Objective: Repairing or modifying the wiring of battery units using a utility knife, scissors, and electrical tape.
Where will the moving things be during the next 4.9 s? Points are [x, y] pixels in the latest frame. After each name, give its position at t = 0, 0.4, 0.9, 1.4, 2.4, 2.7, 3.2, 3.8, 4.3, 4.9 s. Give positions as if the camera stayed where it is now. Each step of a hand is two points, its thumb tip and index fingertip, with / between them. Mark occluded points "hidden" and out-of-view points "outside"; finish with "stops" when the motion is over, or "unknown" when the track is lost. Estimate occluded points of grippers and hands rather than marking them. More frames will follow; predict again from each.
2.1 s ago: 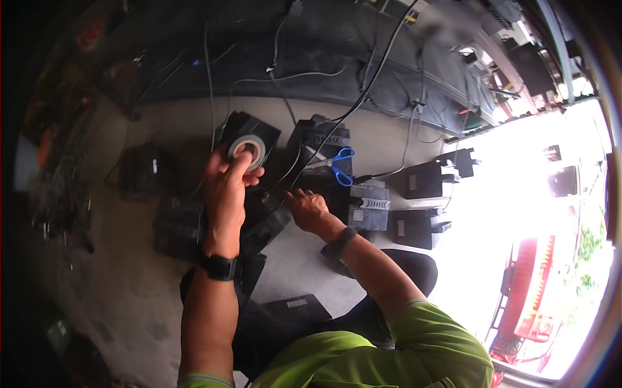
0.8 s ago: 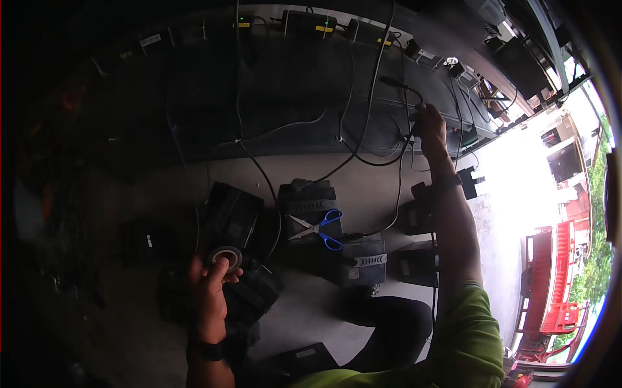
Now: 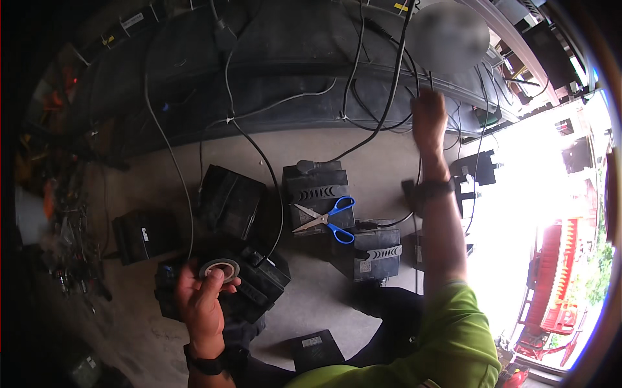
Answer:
roll of black electrical tape: [220, 273] [221, 271] [220, 263] [201, 239] [93, 304] hidden hidden hidden hidden hidden
black charging cable with plug: [397, 125] [387, 103] [387, 103] [387, 103] hidden hidden hidden hidden hidden hidden
left hand: [215, 269]/[215, 262] [218, 269]/[215, 262] [219, 264]/[217, 253] [203, 250]/[209, 242] [108, 316]/[104, 306] unknown
right hand: [414, 99]/[423, 89] [390, 121]/[385, 126] [397, 103]/[395, 102] [405, 286]/[399, 283] [404, 317]/[402, 316] [396, 371]/[398, 365] unknown

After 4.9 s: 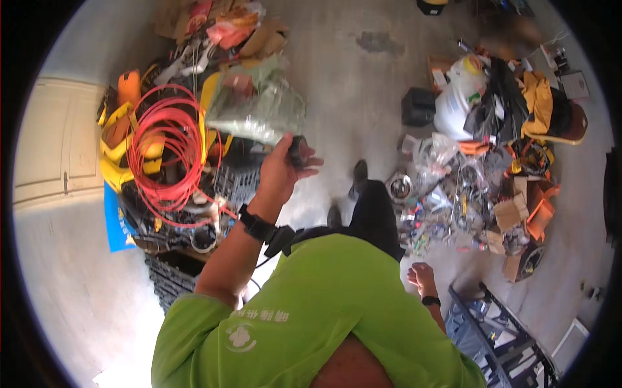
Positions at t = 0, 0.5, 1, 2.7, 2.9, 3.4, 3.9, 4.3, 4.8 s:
roll of black electrical tape: [296, 151] [301, 56] outside outside outside outside outside outside outside
left hand: [286, 136]/[305, 145] [296, 28]/[311, 34] outside outside outside outside outside outside outside
right hand: [413, 266]/[412, 265] [418, 100]/[418, 104] [416, 48]/[417, 48] outside outside outside outside outside outside

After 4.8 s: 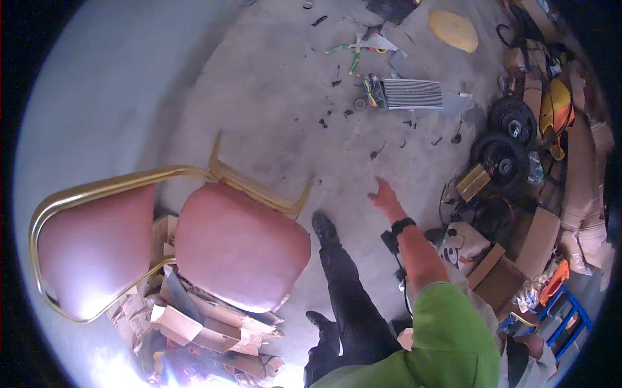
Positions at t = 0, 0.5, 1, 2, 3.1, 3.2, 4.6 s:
left hand: [259, 358]/[264, 357] outside outside/[358, 386] outside outside outside outside
right hand: [366, 194]/[376, 177] [364, 266]/[364, 258] [268, 356]/[267, 352] outside outside outside outside

